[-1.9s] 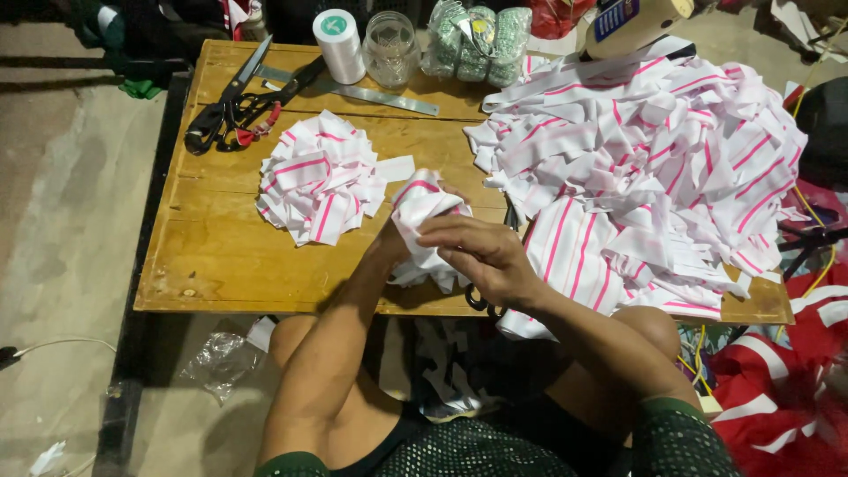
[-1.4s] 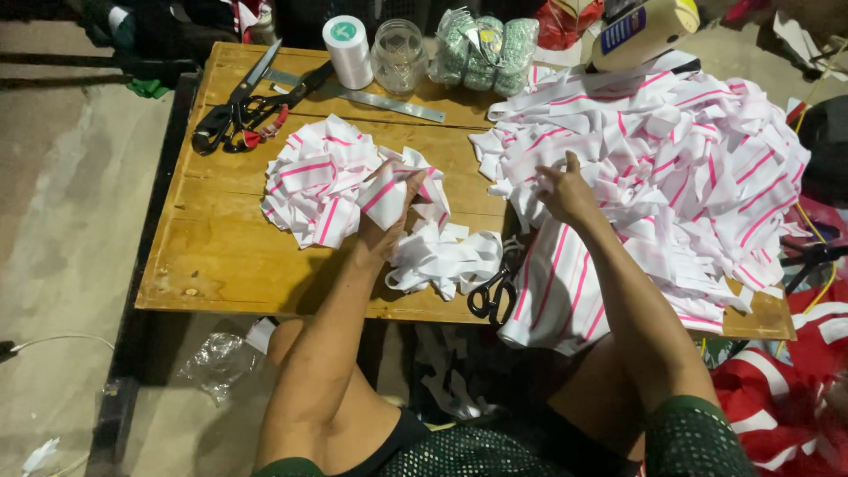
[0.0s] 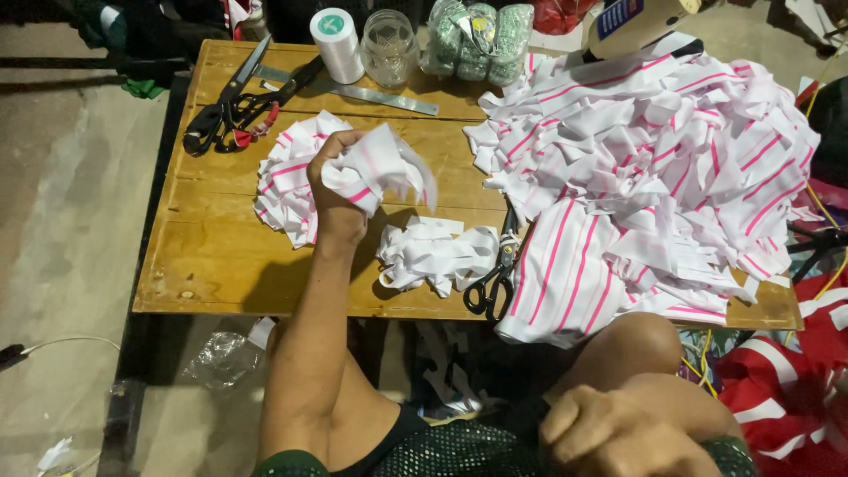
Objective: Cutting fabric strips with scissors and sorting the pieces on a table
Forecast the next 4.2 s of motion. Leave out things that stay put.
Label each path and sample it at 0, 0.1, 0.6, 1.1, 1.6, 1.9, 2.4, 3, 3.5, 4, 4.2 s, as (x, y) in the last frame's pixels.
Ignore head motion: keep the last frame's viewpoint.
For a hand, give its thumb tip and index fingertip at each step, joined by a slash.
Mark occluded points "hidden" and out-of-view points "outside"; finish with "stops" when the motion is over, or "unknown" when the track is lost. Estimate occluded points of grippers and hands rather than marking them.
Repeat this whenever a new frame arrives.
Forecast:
bunch of pink-striped white fabric strips: (375, 168) (365, 167) (359, 170) (310, 153) (335, 158) hidden hidden hidden hidden hidden hidden
pink-striped white fabric strip: hidden hidden hidden hidden hidden (530, 187) (493, 207) (507, 173) (440, 224) (375, 151) (318, 136)
left hand: (376, 155)/(369, 139) (368, 146)/(359, 133) (342, 137)/(339, 130) (272, 128)/(274, 119) (329, 159)/(316, 142) (405, 193)/(406, 173) (476, 222)/(491, 208) (460, 186)/(474, 211) (407, 158)/(438, 166) (296, 124)/(323, 120) (263, 117)/(282, 112)
right hand: (655, 467)/(595, 469) (644, 424)/(592, 434) (566, 302)/(562, 307) (544, 173)/(547, 173) (543, 203)/(544, 205) (536, 173)/(539, 178) (517, 193)/(518, 207) (595, 144)/(589, 160) (460, 280)/(452, 269) (497, 217)/(496, 216) (496, 218)/(495, 211)

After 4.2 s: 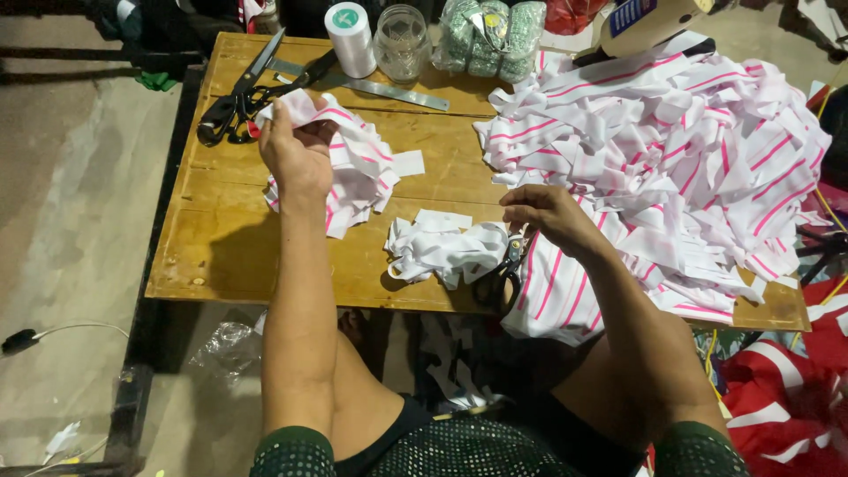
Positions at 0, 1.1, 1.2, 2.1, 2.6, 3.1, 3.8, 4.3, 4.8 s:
pink-striped white fabric strip: hidden (521, 132) (509, 136) (453, 159) (408, 153) (387, 159) (466, 213) (394, 197) (330, 136)
plain white fabric strip: hidden hidden hidden hidden hidden (510, 92) (521, 133) (457, 264) (452, 280)
left hand: (278, 104)/(296, 101) (443, 192)/(452, 185) (449, 196)/(459, 188) (475, 177)/(446, 135) (414, 175)/(420, 179) (399, 173)/(406, 182) (491, 217)/(494, 216) (387, 177)/(402, 169) (349, 168)/(323, 132)
right hand: (504, 212)/(503, 205) (535, 166)/(535, 149) (528, 156)/(526, 135) (475, 140)/(454, 132) (554, 153)/(553, 140) (580, 58)/(576, 72) (645, 58)/(643, 62) (485, 235)/(480, 225) (491, 243)/(490, 238)

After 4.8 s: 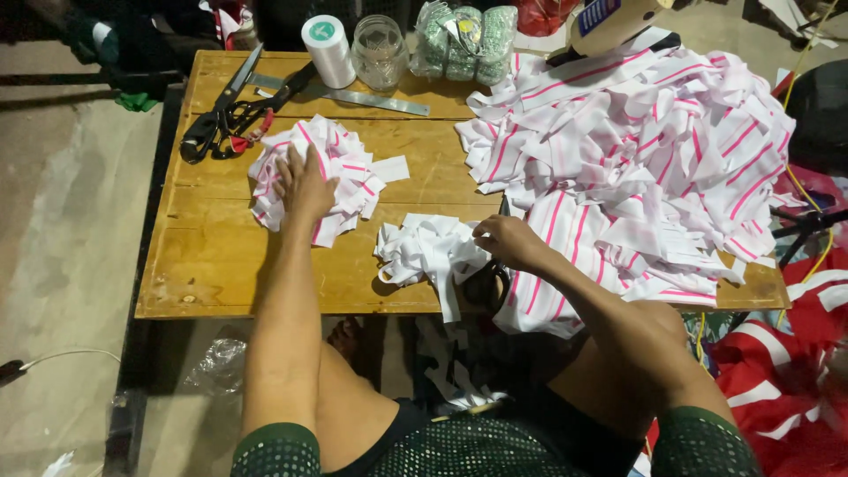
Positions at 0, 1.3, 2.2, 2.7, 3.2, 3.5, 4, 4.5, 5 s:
pink-striped white fabric strip: (313, 146) (304, 163) hidden hidden hidden hidden hidden hidden hidden
pink-striped white fabric strip: hidden (437, 192) (349, 172) (338, 166) (309, 141) (293, 136) (315, 152) hidden hidden
thin white fabric strip: hidden hidden (530, 133) (448, 244) (469, 238) hidden hidden hidden hidden
pink-striped white fabric strip: hidden hidden hidden hidden hidden hidden hidden (450, 178) (405, 168)
left hand: (333, 177)/(306, 142) (434, 196)/(453, 196) (348, 185)/(347, 171) (341, 178)/(340, 163) (303, 143)/(299, 127) (300, 139)/(271, 119) (350, 154)/(333, 127) (449, 207)/(443, 159) (400, 169)/(412, 162)
right hand: (479, 241)/(478, 237) (472, 199)/(456, 193) (538, 131)/(541, 134) (475, 202)/(471, 198) (485, 230)/(482, 218) (506, 216)/(504, 207) (521, 178)/(515, 167) (471, 184)/(458, 179) (564, 159)/(563, 147)

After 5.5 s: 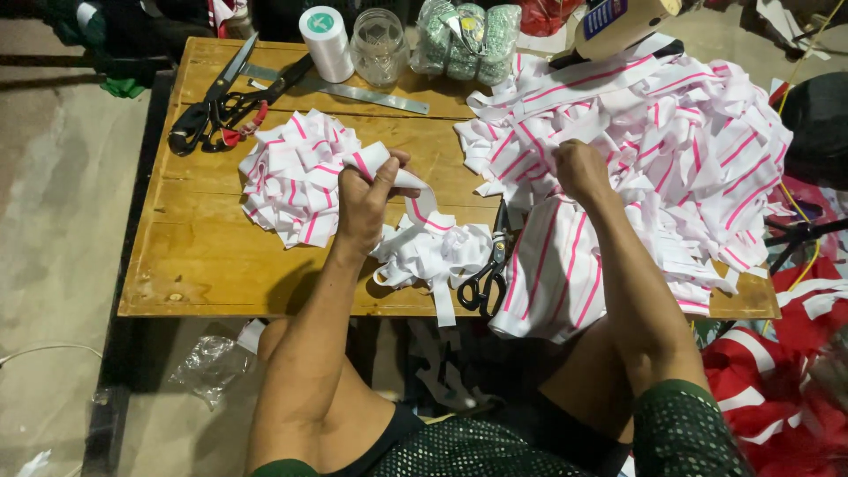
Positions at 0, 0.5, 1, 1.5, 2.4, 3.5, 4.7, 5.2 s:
pink-striped white fabric strip: (395, 175) (420, 167) (448, 201) (387, 166) (314, 162) hidden hidden hidden
pink-striped white fabric strip: (541, 152) (486, 163) (473, 211) (458, 152) (328, 161) hidden hidden hidden
pink-striped white fabric strip: hidden hidden hidden hidden hidden (505, 162) (394, 174) (437, 210)
left hand: (394, 160)/(404, 159) (459, 190)/(451, 166) (472, 219)/(465, 228) (422, 162)/(427, 166) (295, 135)/(286, 149) (433, 190)/(428, 156) (314, 130)/(336, 124) (451, 207)/(455, 183)
right hand: (557, 158)/(555, 160) (521, 171)/(510, 161) (502, 225)/(487, 219) (533, 157)/(524, 154) (539, 166)/(534, 164) (520, 163)/(518, 157) (492, 213)/(494, 214) (506, 182)/(503, 175)

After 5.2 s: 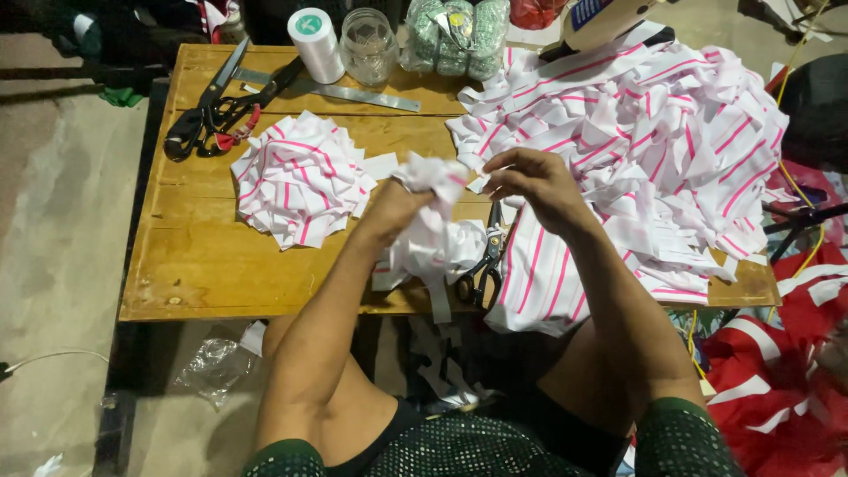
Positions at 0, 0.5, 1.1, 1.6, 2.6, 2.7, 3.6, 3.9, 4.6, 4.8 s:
pink-striped white fabric strip: (427, 205) (293, 155) hidden hidden hidden hidden hidden hidden hidden hidden
pink-striped white fabric strip: hidden hidden (473, 138) (371, 162) (376, 154) (385, 156) (344, 117) (252, 81) (298, 156) hidden
pink-striped white fabric strip: hidden hidden hidden hidden (445, 99) (443, 104) (328, 50) (260, 42) (311, 147) hidden
wide white fabric strip with pink stripe: hidden hidden hidden hidden hidden hidden hidden hidden (465, 161) (434, 162)
left hand: (440, 203)/(444, 178) (255, 124)/(252, 137) (442, 208)/(424, 155) (353, 156)/(359, 155) (370, 144)/(370, 138) (386, 142)/(383, 129) (309, 39)/(306, 39) (206, 10)/(182, 7) (318, 176)/(303, 141) (390, 199)/(386, 142)
right hand: (492, 176)/(490, 168) (529, 175)/(526, 153) (441, 208)/(426, 195) (522, 152)/(521, 141) (459, 106)/(458, 109) (459, 104)/(453, 105) (509, 141)/(495, 140) (552, 131)/(548, 135) (472, 175)/(470, 165) (433, 185)/(431, 174)

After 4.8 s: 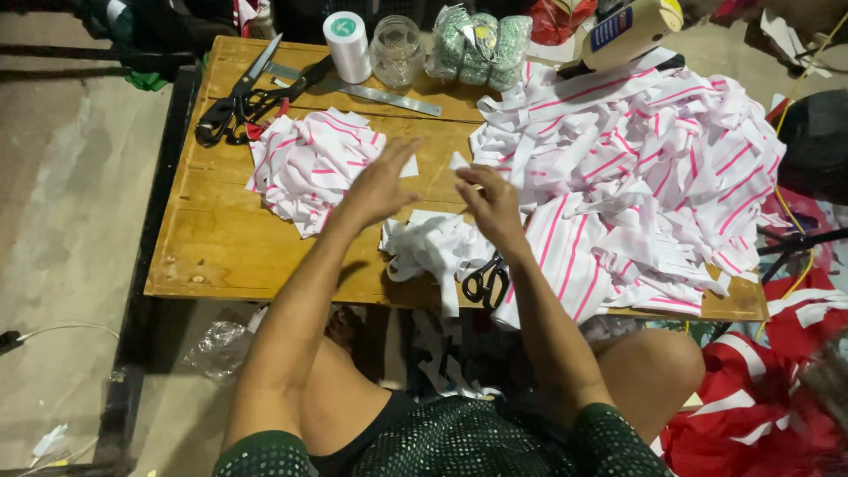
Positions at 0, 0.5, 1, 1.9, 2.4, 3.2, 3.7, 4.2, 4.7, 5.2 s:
wide white fabric strip with pink stripe: (461, 164) (440, 181) (299, 115) hidden hidden hidden hidden hidden hidden hidden
plain white fabric strip: hidden hidden (529, 196) (464, 220) (456, 233) hidden hidden hidden hidden hidden
small white fabric strip: hidden hidden hidden hidden hidden (483, 146) (443, 215) hidden hidden hidden
long pink-striped white fabric strip: hidden hidden hidden hidden hidden hidden (514, 174) (508, 177) (499, 182) (466, 207)
left hand: (418, 197)/(418, 142) (439, 173)/(445, 166) (272, 93)/(279, 104) (460, 227)/(468, 220) (438, 244)/(443, 212) (444, 266)/(451, 219) (431, 233)/(423, 215) (428, 221)/(422, 202) (431, 223)/(428, 204) (461, 246)/(462, 188)
right hand: (458, 186)/(457, 176) (526, 190)/(518, 189) (516, 210)/(526, 192) (484, 236)/(477, 231) (442, 260)/(443, 259) (493, 162)/(497, 134) (451, 217)/(449, 210) (518, 184)/(522, 175) (522, 194)/(524, 196) (446, 241)/(446, 233)

